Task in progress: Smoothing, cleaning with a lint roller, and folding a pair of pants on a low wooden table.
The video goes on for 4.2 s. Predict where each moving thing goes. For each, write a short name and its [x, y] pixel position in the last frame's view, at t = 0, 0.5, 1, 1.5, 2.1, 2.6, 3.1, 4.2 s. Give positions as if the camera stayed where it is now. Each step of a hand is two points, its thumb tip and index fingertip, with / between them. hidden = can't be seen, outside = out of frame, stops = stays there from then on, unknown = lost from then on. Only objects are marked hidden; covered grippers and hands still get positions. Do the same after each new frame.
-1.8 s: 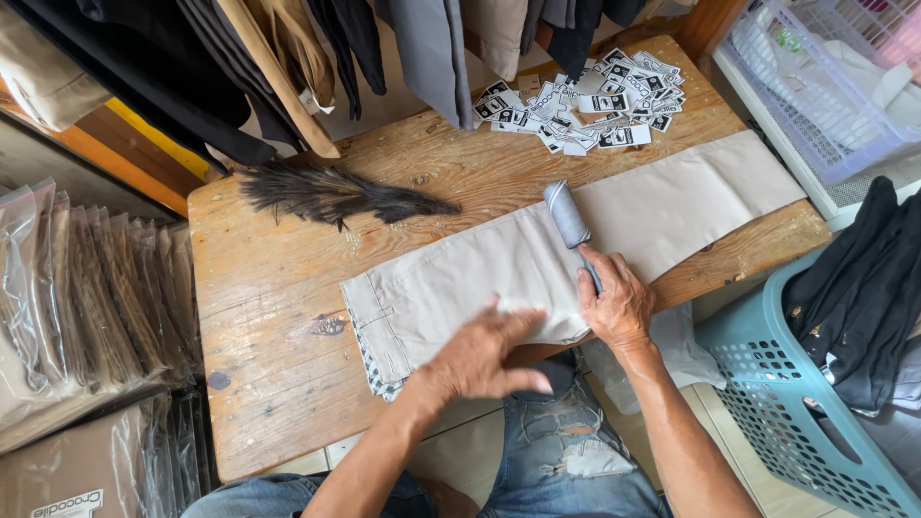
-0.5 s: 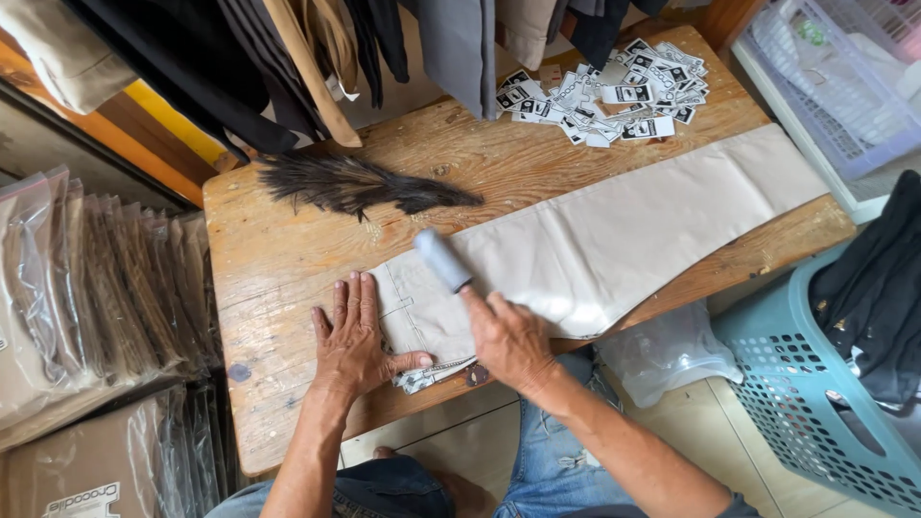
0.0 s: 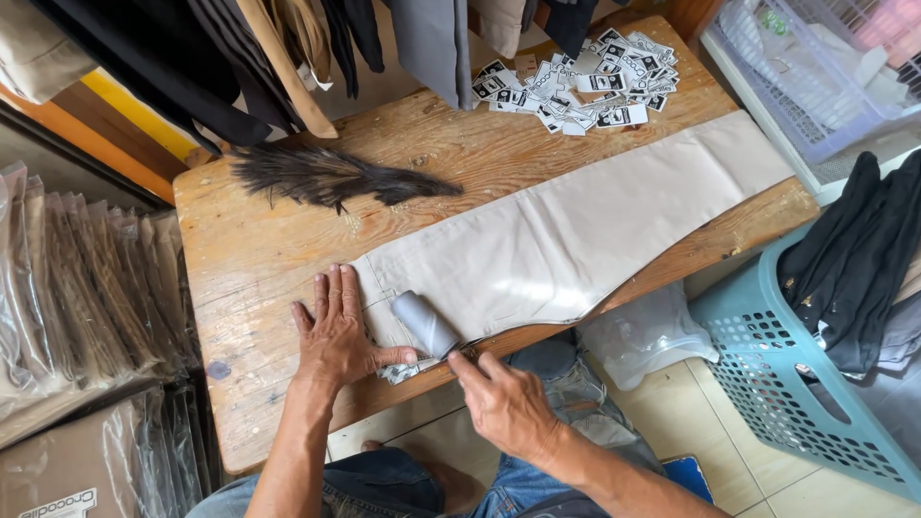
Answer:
gray lint roller: [430, 329] [457, 314] [535, 266] stops
left hand: [417, 365]/[345, 271] [420, 361]/[341, 271] [459, 350]/[456, 309] [471, 344]/[467, 311] [484, 411]/[483, 406] [449, 360]/[439, 343] [451, 351]/[426, 320] [467, 384]/[464, 360]
right hand: [466, 378]/[454, 350] [482, 369]/[472, 343] [549, 318]/[544, 295] stops

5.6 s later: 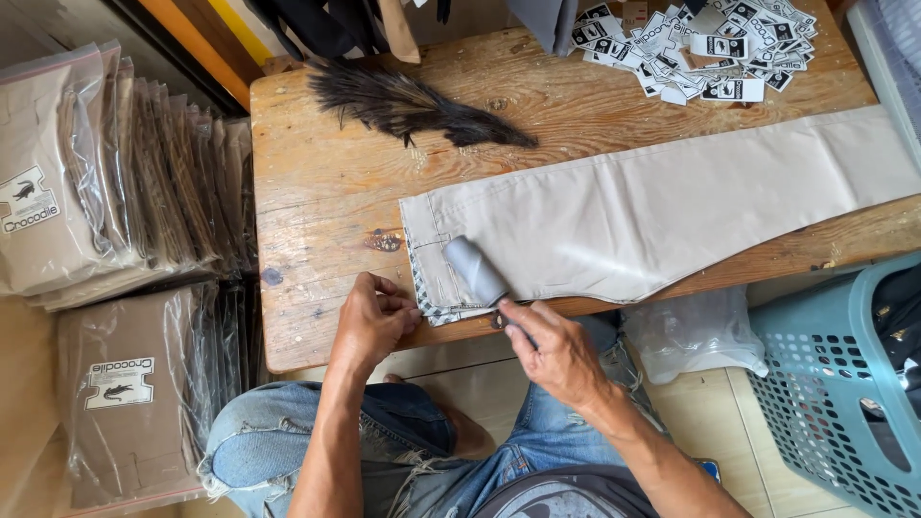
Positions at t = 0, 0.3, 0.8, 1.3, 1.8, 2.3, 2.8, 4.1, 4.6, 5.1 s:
gray lint roller: [481, 276] [462, 292] [492, 286] [614, 271] [696, 269] [584, 283] [539, 286] [625, 173] [648, 180] [541, 232]
light beige pants: [651, 219] [651, 219] [651, 219] [651, 219] [646, 229] [602, 233] [595, 230] [596, 231] [596, 225] [615, 234]
left hand: [414, 311]/[394, 295] [416, 310]/[396, 295] [431, 303]/[402, 293] [495, 314]/[470, 261] [490, 312]/[456, 259] [471, 296]/[381, 252] [486, 308]/[432, 246] [484, 291]/[428, 246] [531, 169]/[502, 140] [536, 277]/[480, 209]
right hand: [513, 330]/[504, 304] [492, 348]/[484, 322] [517, 341]/[511, 313] [621, 333]/[625, 303] [694, 330]/[702, 305] [609, 337]/[606, 316] [575, 332]/[565, 312] [633, 222]/[635, 206] [647, 232]/[647, 211] [565, 282]/[554, 261]

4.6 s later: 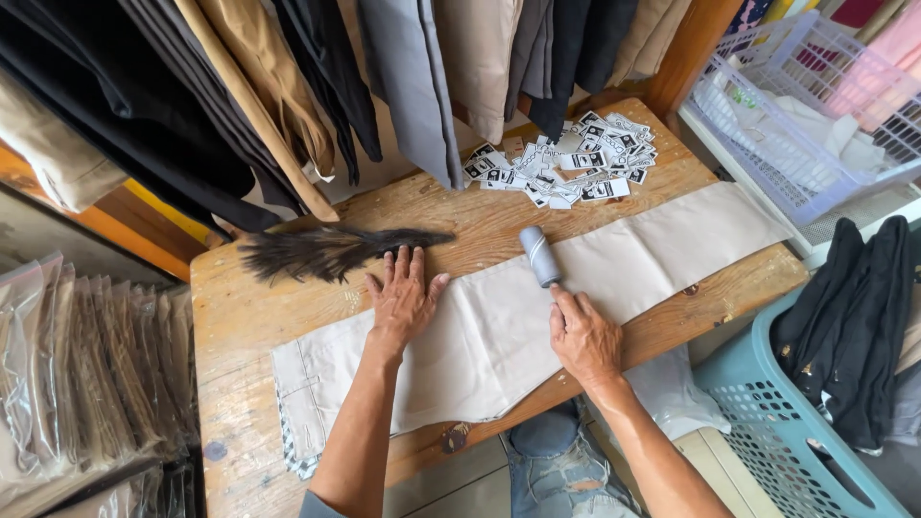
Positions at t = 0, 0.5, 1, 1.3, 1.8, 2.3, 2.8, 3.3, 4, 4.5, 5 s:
gray lint roller: [543, 263] [464, 327] [529, 299] [563, 301] [503, 366] [453, 405] [571, 308] [581, 279] [568, 256] [482, 318] [464, 357]
light beige pants: [515, 308] [528, 315] [515, 334] [508, 333] [487, 340] [483, 338] [467, 340] [461, 342] [454, 338] [402, 376] [402, 372]
left hand: [445, 274]/[418, 253] [469, 370]/[409, 317] [446, 367]/[396, 322] [431, 370]/[378, 327] [415, 364]/[369, 327] [411, 368]/[357, 329] [447, 393]/[396, 335] [454, 406]/[400, 341] [485, 367]/[440, 314] [453, 407]/[415, 345] [452, 407]/[411, 346]
right hand: [555, 306]/[550, 289] [497, 368]/[483, 351] [548, 347]/[544, 327] [583, 346]/[582, 326] [538, 418]/[528, 394] [494, 453]/[483, 431] [589, 354]/[585, 333] [582, 322]/[585, 302] [580, 301]/[577, 285] [510, 353]/[504, 333] [499, 401]/[489, 376]

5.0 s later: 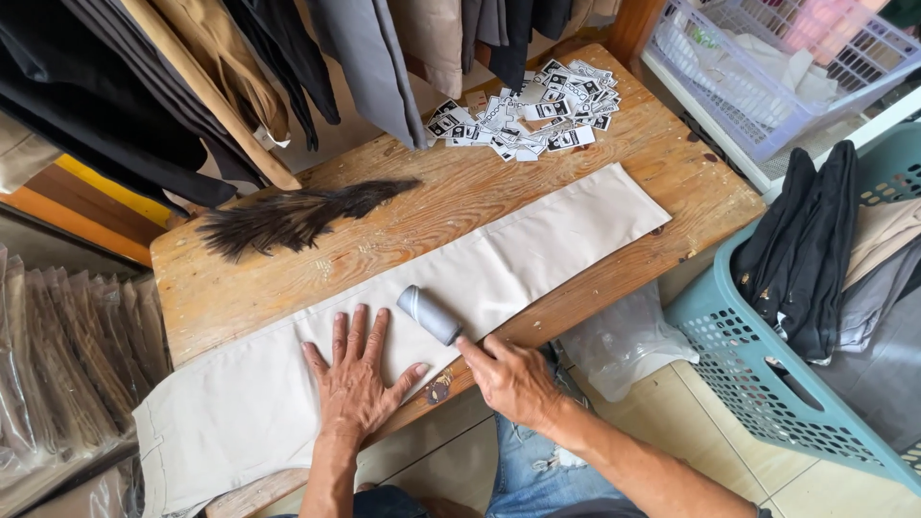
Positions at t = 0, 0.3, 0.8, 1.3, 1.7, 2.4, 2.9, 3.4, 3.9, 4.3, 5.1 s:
gray lint roller: [435, 319] [554, 249] [581, 260] [543, 272] [495, 294] [444, 291] [506, 237] [564, 209] [593, 227] [584, 242] [515, 291]
light beige pants: [374, 338] [378, 337] [377, 334] [376, 336] [359, 357] [325, 380] [312, 377] stops
left hand: [426, 368]/[382, 313] [427, 365]/[384, 311] [425, 367]/[387, 311] [440, 331]/[396, 303] [463, 337]/[428, 290] [432, 358]/[388, 306] [436, 351]/[377, 307] [438, 350]/[389, 302] stops
right hand: [471, 359]/[460, 335] [566, 296]/[568, 277] [595, 303]/[591, 288] [566, 321]/[559, 305] [521, 344]/[513, 325] [475, 325]/[466, 306] [528, 273]/[528, 259] [579, 253]/[578, 233] [604, 268]/[606, 250] [605, 284]/[603, 268] [544, 335]/[531, 318]

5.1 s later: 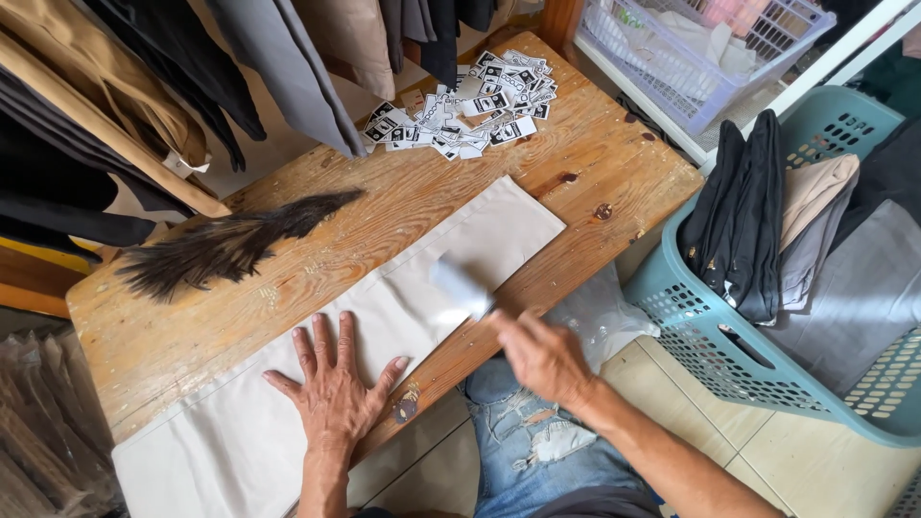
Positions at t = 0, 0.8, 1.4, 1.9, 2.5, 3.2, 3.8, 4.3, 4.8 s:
gray lint roller: [468, 291] [530, 216] [454, 333] [565, 187] [479, 202] [487, 209] [486, 208] [449, 247] [418, 303]
light beige pants: [269, 406] [267, 406] [272, 409] [269, 413] [267, 405] [264, 414] [253, 430] stops
left hand: [403, 359]/[346, 318] [402, 362]/[345, 321] [396, 372]/[339, 329] [417, 370]/[384, 324] [411, 367]/[382, 326] [364, 352]/[360, 345] [290, 355]/[234, 323] [384, 362]/[333, 323] [385, 359]/[335, 322]
right hand: [503, 331]/[487, 316] [550, 242]/[555, 234] [500, 358]/[483, 343] [561, 241]/[569, 240] [487, 276]/[493, 266] [501, 256]/[507, 233] [499, 255]/[510, 237] [473, 281]/[472, 269] [447, 333]/[440, 317]

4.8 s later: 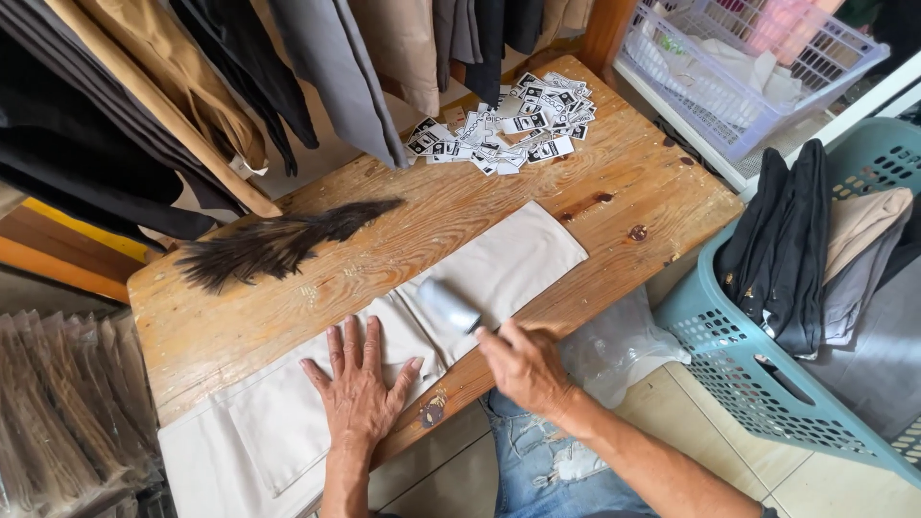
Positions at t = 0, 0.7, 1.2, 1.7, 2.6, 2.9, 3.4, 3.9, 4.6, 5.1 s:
gray lint roller: [455, 309] [572, 261] [553, 267] [446, 276] [530, 261] [561, 237] [561, 210] [598, 180] [512, 242] [515, 236]
light beige pants: [295, 413] [294, 414] [297, 413] [300, 412] [297, 408] [300, 407] [304, 406] [339, 383] [388, 350] [382, 353]
left hand: [419, 362]/[373, 322] [420, 362]/[373, 321] [423, 362]/[375, 322] [423, 363]/[376, 323] [423, 360]/[375, 320] [423, 360]/[375, 320] [426, 358]/[378, 319] [464, 323]/[420, 288] [508, 293]/[507, 273] [483, 296]/[490, 292]
right hand: [481, 341]/[475, 325] [588, 300]/[588, 293] [576, 309]/[571, 294] [484, 303]/[471, 293] [556, 295]/[549, 284] [582, 275]/[576, 261] [572, 253]/[588, 259] [606, 226]/[617, 231] [537, 277]/[532, 271] [538, 275]/[534, 266]

